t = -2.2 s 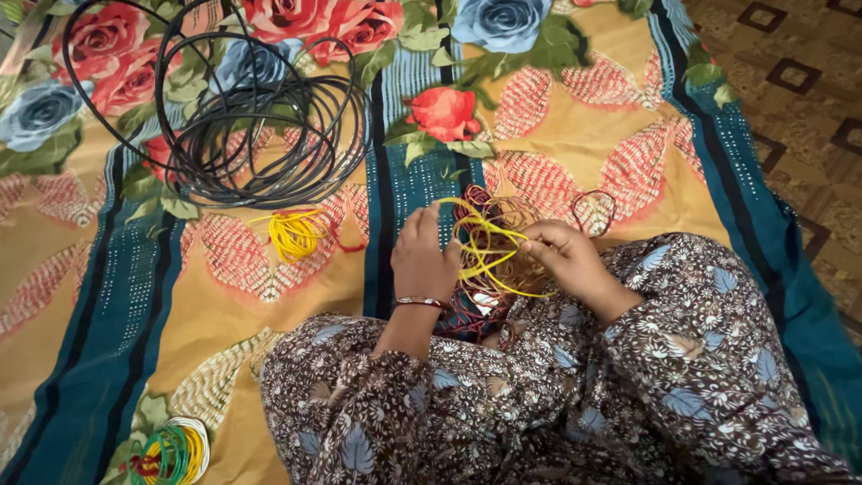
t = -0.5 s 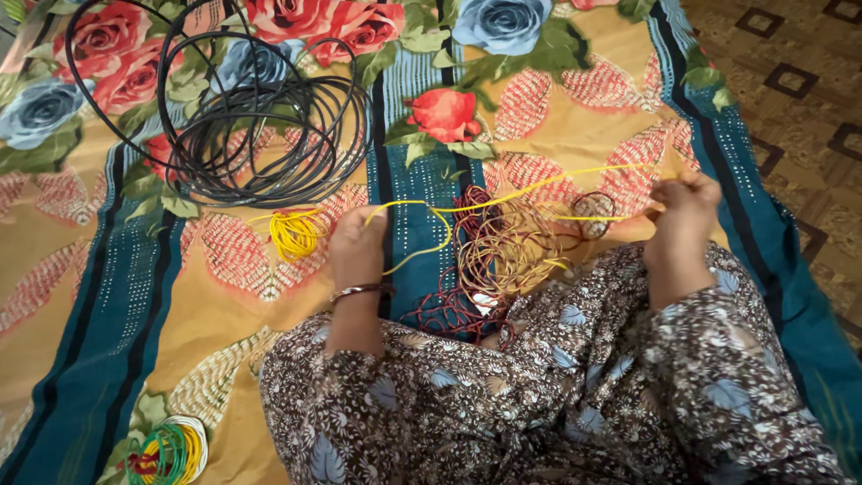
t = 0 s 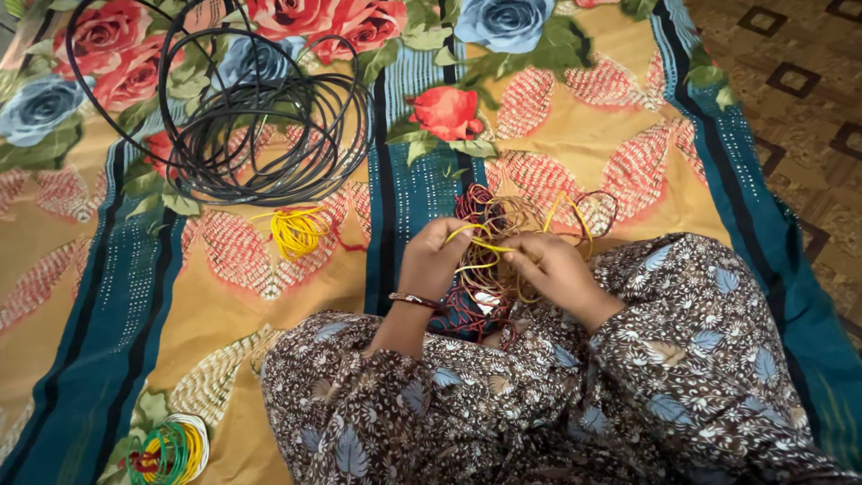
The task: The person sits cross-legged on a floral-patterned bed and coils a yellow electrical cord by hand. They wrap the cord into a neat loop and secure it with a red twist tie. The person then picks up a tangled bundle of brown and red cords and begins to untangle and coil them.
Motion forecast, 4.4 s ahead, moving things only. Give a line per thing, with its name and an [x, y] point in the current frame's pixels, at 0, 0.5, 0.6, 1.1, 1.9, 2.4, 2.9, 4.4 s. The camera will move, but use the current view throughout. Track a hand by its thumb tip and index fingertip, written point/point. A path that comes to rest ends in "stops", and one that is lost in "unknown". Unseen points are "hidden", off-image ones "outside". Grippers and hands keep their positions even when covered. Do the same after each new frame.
yellow electrical cord: [496, 248] [489, 252] [473, 277] [494, 248] [504, 244] [502, 246] [468, 239] [554, 328]
left hand: [467, 231]/[468, 230] [452, 225]/[457, 225] [430, 211]/[436, 213] [466, 227]/[474, 226] [475, 243]/[471, 249] [449, 219]/[463, 225] [210, 251]/[225, 262] [573, 356]/[562, 366]
right hand: [508, 257]/[506, 241] [496, 288]/[496, 281] [490, 300]/[487, 292] [522, 245]/[513, 235] [521, 245]/[527, 251] [490, 300]/[484, 282] [564, 227]/[562, 221] [545, 307]/[538, 295]

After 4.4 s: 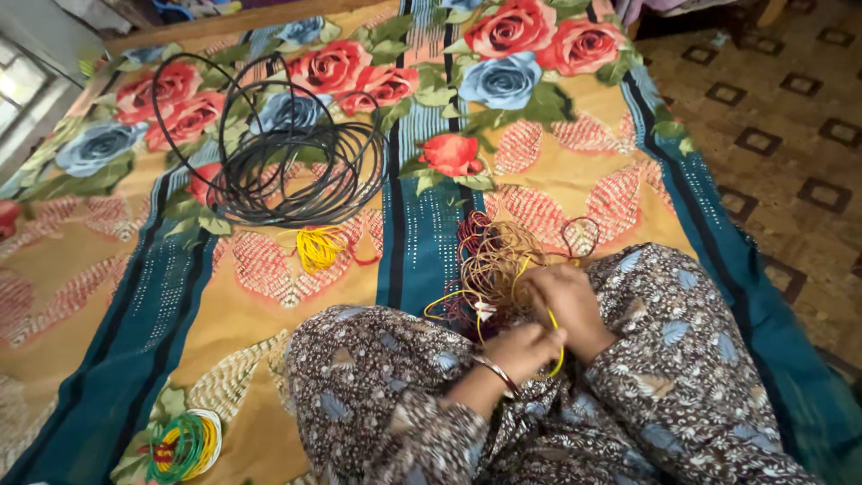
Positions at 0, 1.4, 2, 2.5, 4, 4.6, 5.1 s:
yellow electrical cord: [539, 310] [512, 303] [495, 318] [481, 308] [509, 313] [497, 316] [499, 324]
left hand: [556, 337]/[549, 352] [484, 328]/[457, 293] [483, 332]/[481, 332] [437, 311]/[440, 318] [491, 331]/[516, 330] [470, 325]/[486, 342] [488, 332]/[505, 349]
right hand: [530, 287]/[524, 277] [544, 341]/[537, 329] [572, 336]/[571, 334] [593, 324]/[589, 315] [562, 330]/[555, 333] [541, 344]/[531, 348] [540, 346]/[547, 320]

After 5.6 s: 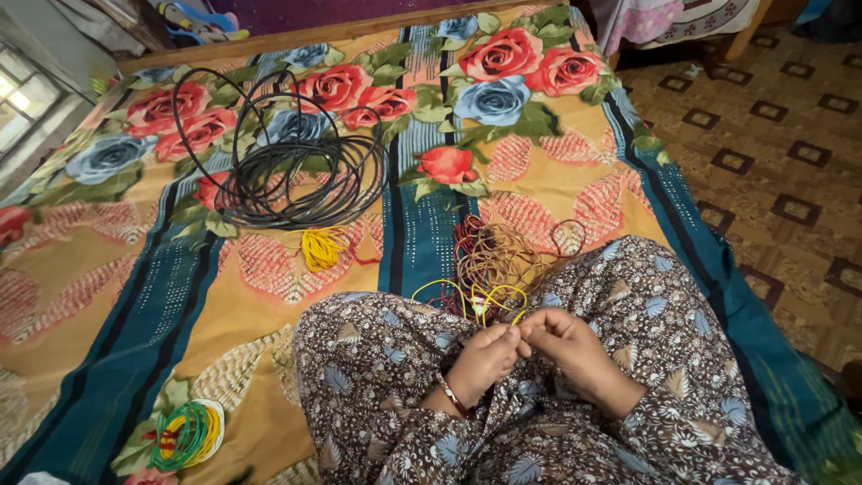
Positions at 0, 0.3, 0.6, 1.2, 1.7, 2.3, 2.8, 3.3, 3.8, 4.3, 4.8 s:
yellow electrical cord: [496, 303] [500, 308] [513, 330] [507, 318] [513, 329] [512, 319] [517, 332] [514, 331] [517, 337] [512, 332] [576, 305]
left hand: [514, 330]/[522, 351] [519, 334]/[526, 353] [513, 340]/[513, 365] [508, 326]/[507, 330] [512, 337]/[512, 339] [509, 326]/[511, 331] [509, 336]/[515, 334] [508, 334]/[517, 334] [502, 329]/[505, 345] [502, 326]/[513, 332] [535, 345]/[536, 339]
right hand: [529, 330]/[522, 335] [550, 311]/[544, 314] [541, 325]/[525, 321] [527, 333]/[524, 344] [525, 351]/[515, 360] [547, 316]/[537, 333] [539, 327]/[514, 349] [542, 328]/[536, 349] [539, 343]/[527, 360] [540, 330]/[540, 351] [670, 239]/[646, 249]

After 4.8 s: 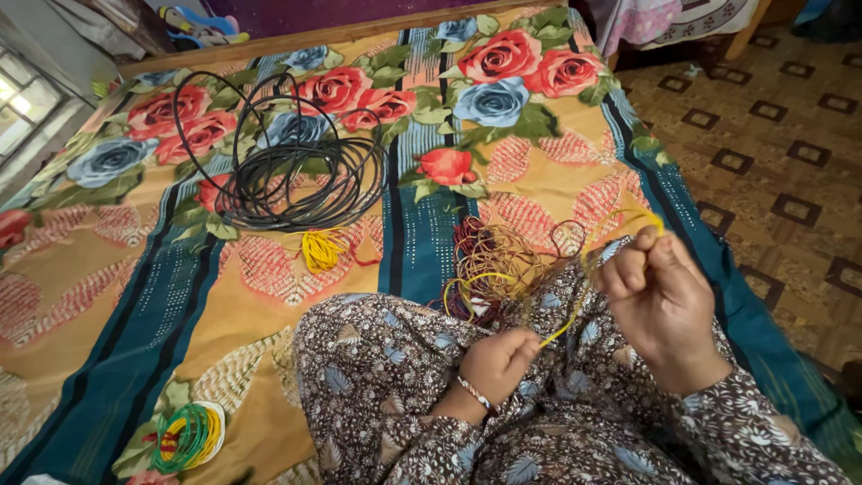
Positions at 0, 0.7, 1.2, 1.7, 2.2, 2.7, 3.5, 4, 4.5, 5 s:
yellow electrical cord: [576, 303] [509, 325] [519, 327] [520, 341] [515, 342] [520, 354] [523, 349] [525, 347] [530, 347] [527, 359]
left hand: [535, 344]/[537, 337] [502, 322]/[503, 322] [488, 313]/[495, 326] [485, 313]/[495, 324] [466, 309]/[475, 314] [496, 318]/[508, 333] [507, 325]/[511, 343] [501, 320]/[512, 334] [518, 327]/[516, 332] [528, 339]/[528, 337]
right hand: [669, 236]/[646, 247] [538, 324]/[531, 343] [531, 326]/[523, 356] [524, 333]/[520, 358] [520, 337]/[516, 360] [528, 335]/[528, 356] [524, 339]/[526, 357] [529, 336]/[531, 356] [527, 339]/[530, 357] [536, 332]/[533, 351]

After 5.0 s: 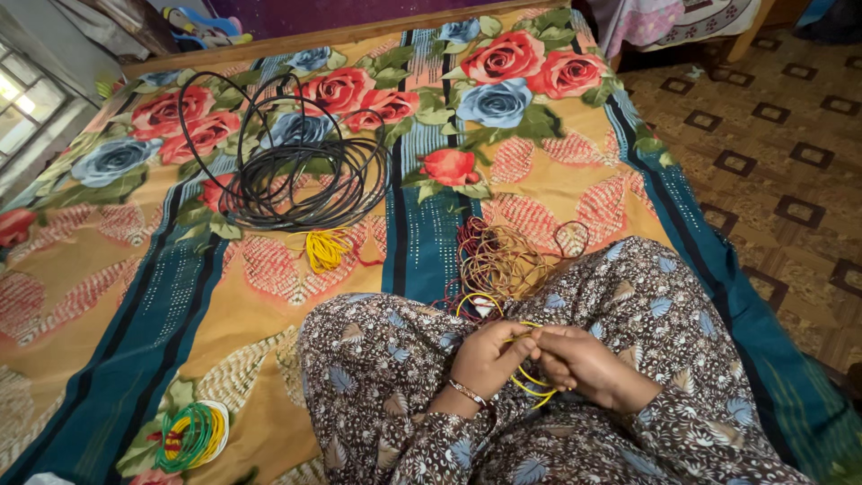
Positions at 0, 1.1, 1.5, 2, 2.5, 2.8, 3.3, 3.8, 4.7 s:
yellow electrical cord: [529, 361] [533, 340] [536, 341] [527, 340] [527, 344] [530, 349] [533, 352] [532, 352] [540, 338]
left hand: [531, 340]/[531, 339] [508, 326]/[510, 341] [515, 329]/[525, 349] [492, 318]/[506, 337] [506, 324]/[515, 338] [521, 330]/[525, 341] [531, 342]/[530, 345] [517, 330]/[522, 336] [515, 327]/[533, 345]
right hand: [538, 334]/[536, 352] [540, 317]/[538, 338] [536, 319]/[533, 340] [550, 311]/[538, 332] [547, 318]/[538, 339] [543, 326]/[540, 346] [539, 330]/[537, 356] [543, 334]/[538, 356] [565, 305]/[550, 317]

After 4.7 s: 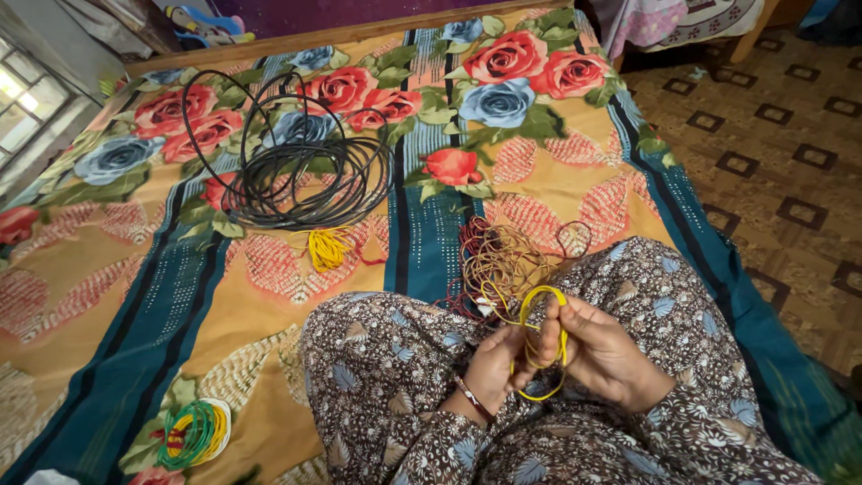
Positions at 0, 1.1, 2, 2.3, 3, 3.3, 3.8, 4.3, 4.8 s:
yellow electrical cord: [541, 337] [544, 333] [533, 324] [527, 343] [530, 335] [526, 340] [533, 354] stops
left hand: [517, 327]/[534, 344] [537, 343]/[538, 344] [502, 320]/[501, 315] [513, 335]/[522, 328] [504, 328]/[518, 340] [497, 326]/[506, 339] [487, 319]/[528, 346] [512, 334]/[527, 358] [504, 326]/[513, 352]
right hand: [567, 304]/[551, 316] [570, 305]/[553, 313] [540, 336]/[550, 343] [550, 344]/[549, 368] [563, 316]/[554, 340] [549, 320]/[526, 332] [547, 325]/[535, 341] [547, 324]/[540, 341] [546, 334]/[542, 358]

